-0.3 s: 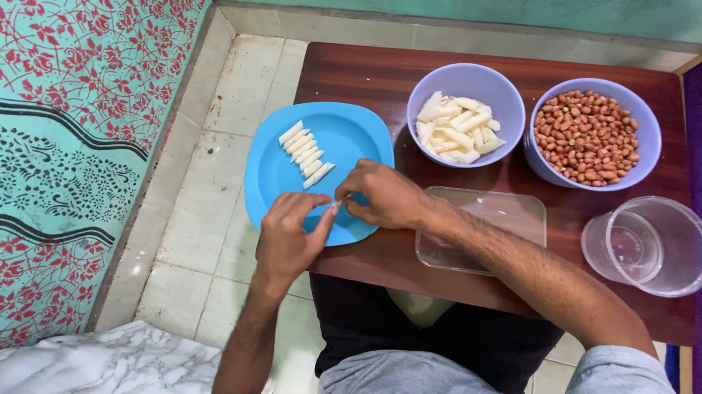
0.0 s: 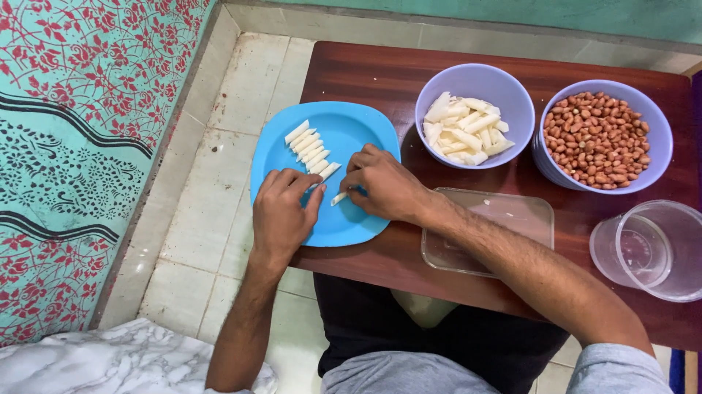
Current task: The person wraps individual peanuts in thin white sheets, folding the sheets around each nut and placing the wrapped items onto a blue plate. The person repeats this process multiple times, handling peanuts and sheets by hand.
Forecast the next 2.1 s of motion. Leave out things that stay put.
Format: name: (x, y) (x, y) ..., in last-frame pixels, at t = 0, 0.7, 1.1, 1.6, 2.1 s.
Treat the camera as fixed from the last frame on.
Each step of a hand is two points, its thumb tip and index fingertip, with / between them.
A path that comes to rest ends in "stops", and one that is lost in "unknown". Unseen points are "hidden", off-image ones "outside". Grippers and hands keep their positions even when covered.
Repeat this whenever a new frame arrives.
small white rolled wrap: (340, 197) (325, 183) (323, 180) (323, 181) hidden
left hand: (319, 185)/(318, 180) (317, 191)/(318, 186) (316, 189)/(315, 185) (319, 188)/(315, 184) (377, 174)/(375, 170)
right hand: (351, 192)/(349, 192) (335, 179)/(334, 178) (334, 176)/(335, 173) (337, 179)/(337, 176) (418, 133)/(422, 127)

